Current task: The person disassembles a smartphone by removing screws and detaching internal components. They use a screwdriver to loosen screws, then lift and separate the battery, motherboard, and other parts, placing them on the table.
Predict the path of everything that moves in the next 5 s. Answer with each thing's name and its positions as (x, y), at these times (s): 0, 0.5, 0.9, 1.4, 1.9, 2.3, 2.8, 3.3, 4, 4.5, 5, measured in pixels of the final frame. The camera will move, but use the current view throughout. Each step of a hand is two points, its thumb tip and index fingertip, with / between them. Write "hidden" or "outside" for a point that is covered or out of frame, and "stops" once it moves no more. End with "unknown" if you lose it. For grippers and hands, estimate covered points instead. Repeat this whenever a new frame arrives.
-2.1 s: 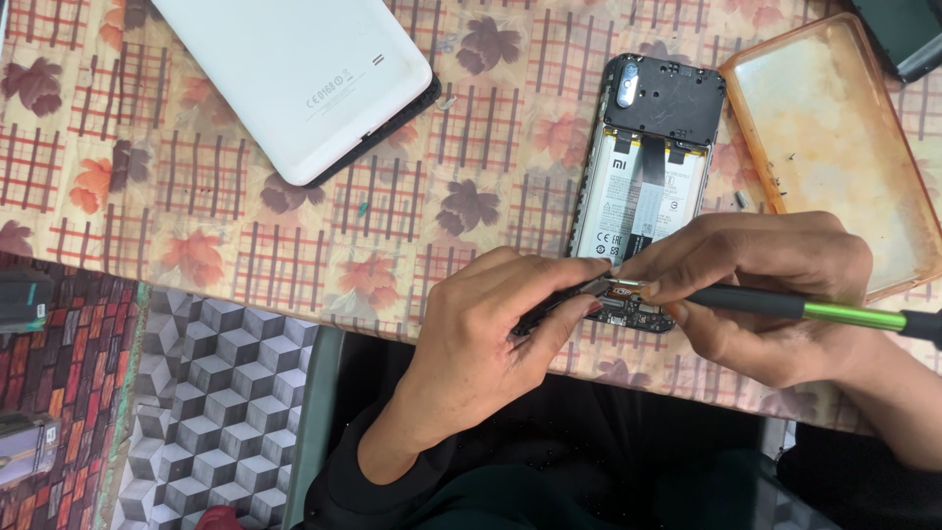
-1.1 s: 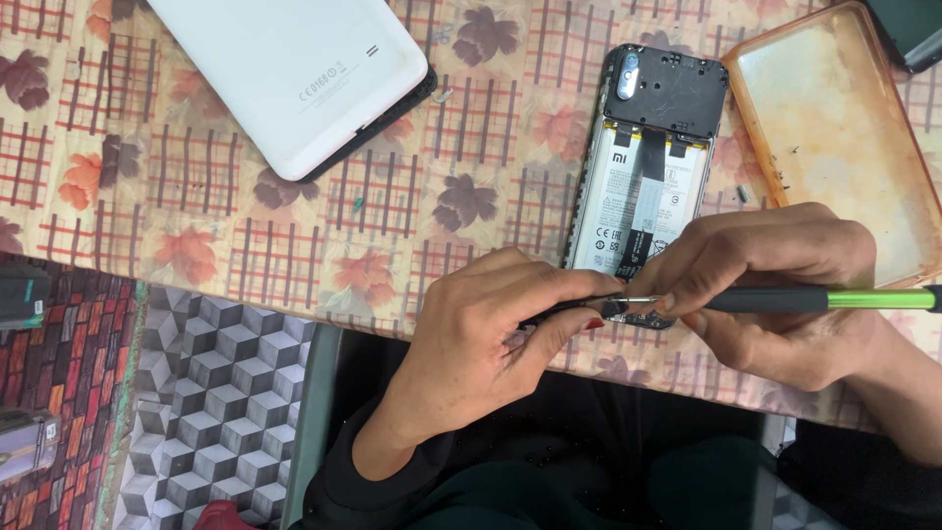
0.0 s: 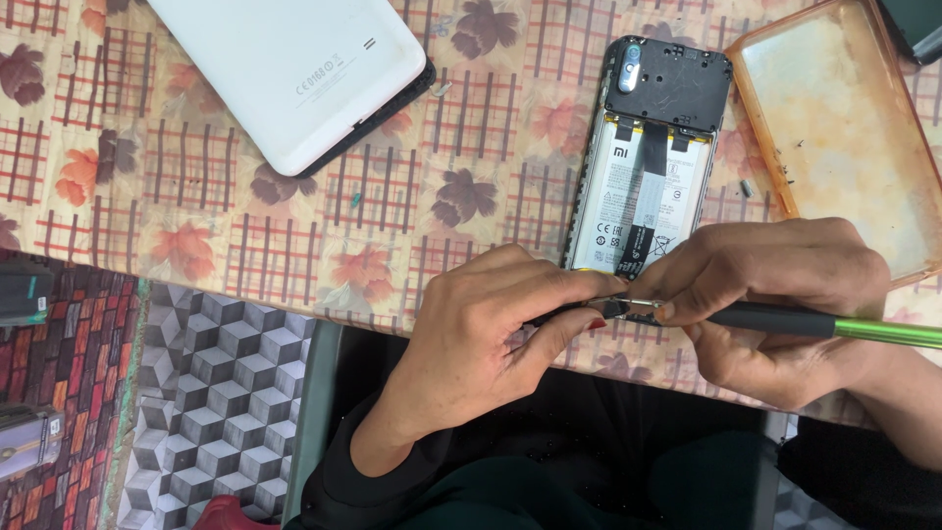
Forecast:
green and black screwdriver: (810, 324) (816, 327) (813, 334) (800, 351) (807, 355) (804, 357) (803, 356) (852, 309) (863, 228) (895, 191) outside
small black speaker module: (577, 308) (574, 311) (577, 314) (572, 311) (572, 312) (574, 314) (570, 311) (555, 297) (539, 232) (548, 209) (558, 185)
left hand: (594, 321)/(610, 287) (600, 327)/(613, 290) (598, 329)/(611, 296) (594, 324)/(606, 290) (597, 325)/(611, 295) (600, 329)/(609, 298) (599, 324)/(608, 293) (590, 308)/(589, 278) (551, 247)/(540, 181) (600, 132)/(653, 69) (658, 97)/(703, 12)
right hand: (688, 301)/(694, 317) (682, 310)/(694, 324) (691, 309)/(697, 330) (677, 318)/(682, 329) (678, 325)/(688, 338) (676, 332)/(690, 343) (681, 320)/(682, 333) (713, 277)/(708, 268) (727, 211)/(715, 236) (786, 146)/(794, 116) (856, 121)/(896, 82)

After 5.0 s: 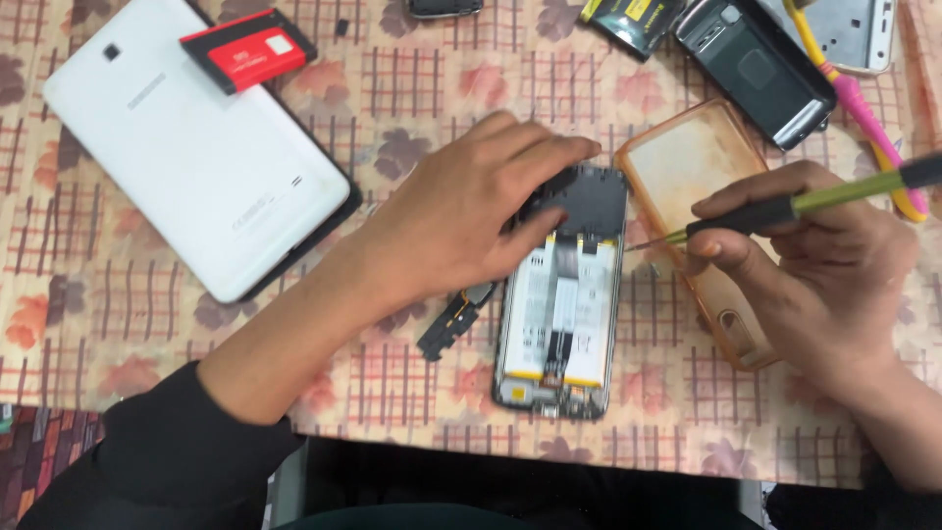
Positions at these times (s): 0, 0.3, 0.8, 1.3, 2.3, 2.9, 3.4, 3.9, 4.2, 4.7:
green and black screwdriver: (780, 211) (777, 212) (786, 193) (788, 169) (770, 186) (770, 192) (785, 189) (777, 180) (778, 179) (793, 177)
black motherboard cover plate: (578, 200) (596, 230) (618, 167) (541, 63) stops
left hand: (557, 214)/(577, 152) (559, 264)/(612, 164) (558, 176)/(605, 142) (566, 231)/(602, 206) (593, 259)/(608, 254) (595, 252)/(608, 241) (563, 177)/(562, 167) (577, 187)/(580, 170) (579, 196)/(584, 170) (568, 255)/(604, 173)
right hand: (704, 231)/(727, 200) (739, 219)/(714, 219) (775, 204)/(744, 182) (835, 144)/(763, 167) (794, 171)/(731, 181) (794, 177)/(725, 188) (787, 180)/(743, 183) (773, 178)/(740, 163) (776, 177)/(742, 167) (792, 176)/(754, 166)

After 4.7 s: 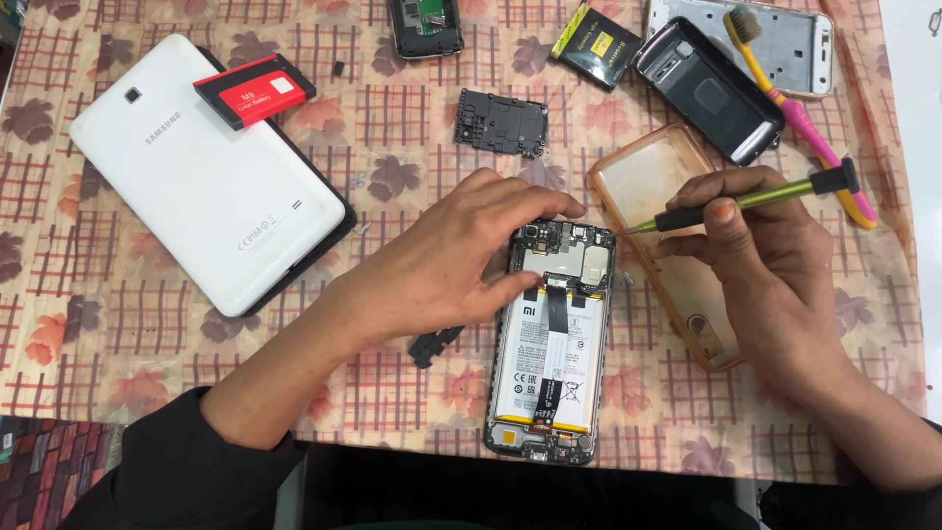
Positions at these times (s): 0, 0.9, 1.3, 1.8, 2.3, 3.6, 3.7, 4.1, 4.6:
green and black screwdriver: (721, 208) (716, 211) (715, 209) (714, 209) (727, 202) (689, 252) (699, 247) (714, 246) (700, 230)
phone motherboard: (567, 256) (567, 256) (563, 259) (563, 258) (553, 253) (533, 189) (516, 176) (454, 163) (457, 162)
left hand: (538, 285)/(564, 211) (550, 297)/(573, 225) (547, 290)/(575, 228) (544, 287)/(577, 228) (545, 281)/(584, 223) (521, 186)/(525, 155) (506, 168)/(516, 138) (449, 138)/(454, 112) (486, 175)/(482, 138)
right hand: (718, 207)/(690, 200) (723, 207)/(690, 203) (705, 209)/(688, 195) (705, 211)/(693, 193) (733, 202)/(704, 191) (678, 266)/(664, 274) (681, 254)/(673, 261) (694, 257)/(681, 244) (682, 242)/(668, 231)

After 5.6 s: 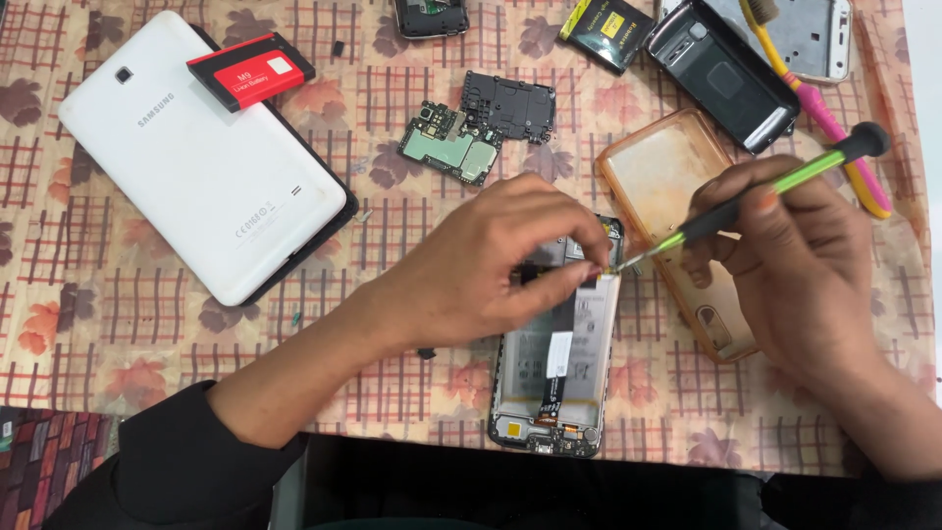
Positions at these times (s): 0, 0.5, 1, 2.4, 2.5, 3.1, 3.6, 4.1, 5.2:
green and black screwdriver: (739, 206) (749, 196) (699, 212) (636, 260) (620, 257) (620, 271) (629, 269) (631, 261) (662, 269)
white Mi battery: (562, 336) (524, 177) (438, 95) (417, 122) stops
left hand: (593, 279)/(591, 269) (493, 112)/(496, 75) (416, 27)/(401, 11) (514, 187)/(543, 169) (508, 197)/(556, 169) (503, 200)/(556, 167) (504, 201)/(555, 168) (517, 195)/(559, 165) (542, 224)/(559, 188)
right hand: (763, 196)/(720, 203) (780, 184)/(731, 209) (719, 212)/(696, 213) (640, 291)/(619, 270) (630, 299)/(611, 274) (646, 301)/(610, 281) (660, 294)/(619, 275) (656, 289)/(621, 271) (661, 279)/(648, 253)

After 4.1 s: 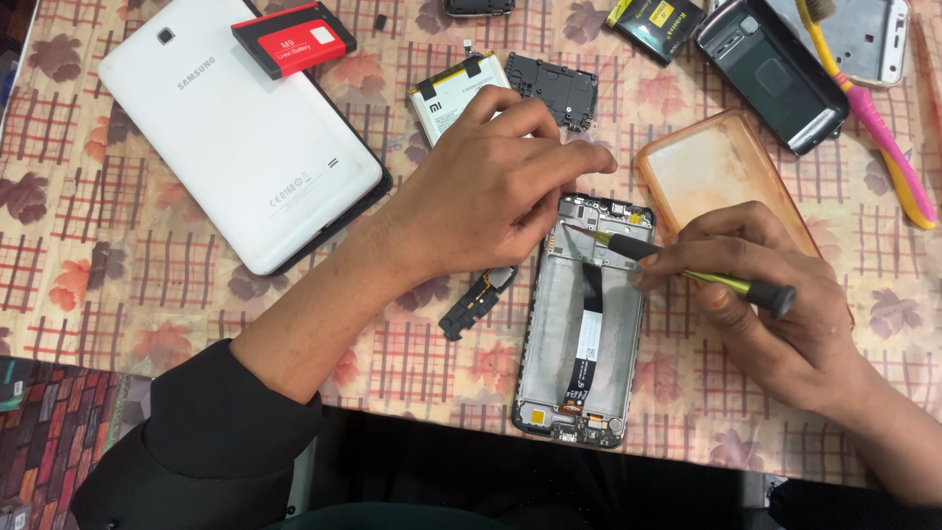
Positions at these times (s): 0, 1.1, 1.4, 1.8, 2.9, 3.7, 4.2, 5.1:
green and black screwdriver: (671, 261) (704, 270) (670, 277) (640, 299) (764, 249) (713, 336) (763, 272) (718, 323)
left hand: (555, 187)/(602, 158) (580, 218)/(601, 182) (560, 204)/(602, 182) (563, 209)/(604, 183) (575, 222)/(604, 183) (568, 229)/(602, 189) stops
right hand: (697, 290)/(659, 270) (702, 280)/(689, 254) (663, 308)/(664, 280) (627, 353)/(629, 309) (802, 267)/(773, 245) (690, 372)/(694, 335) (793, 276)/(757, 261) (697, 332)/(710, 318)

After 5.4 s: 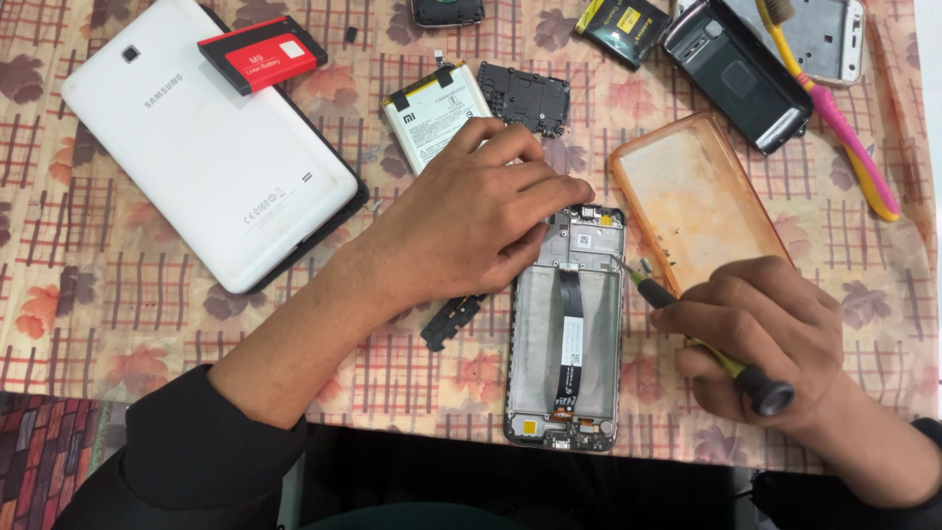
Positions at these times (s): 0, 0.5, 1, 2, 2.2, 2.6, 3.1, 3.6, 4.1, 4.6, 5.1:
green and black screwdriver: (689, 319) (685, 310) (703, 280) outside outside outside outside outside outside (604, 514) (621, 470)
opened smartphone body: (565, 327) (565, 327) (565, 327) (565, 327) (565, 327) (548, 332) (547, 339) (551, 342) (549, 342) (548, 348) (547, 373)
left hand: (543, 229)/(578, 195) (541, 232)/(578, 201) (539, 232)/(588, 192) (567, 469)/(572, 437) (554, 455)/(578, 440) (575, 472)/(571, 456) (562, 465)/(533, 492) (564, 471)/(526, 503) (564, 474)/(530, 496) (569, 476)/(521, 503) (534, 490)/(497, 523)
right hand: (668, 334)/(679, 317) (674, 332)/(680, 308) (712, 300)/(692, 299) outside outside outside outside outside (564, 528)/(580, 528) (571, 481)/(590, 491) (600, 433)/(613, 436)

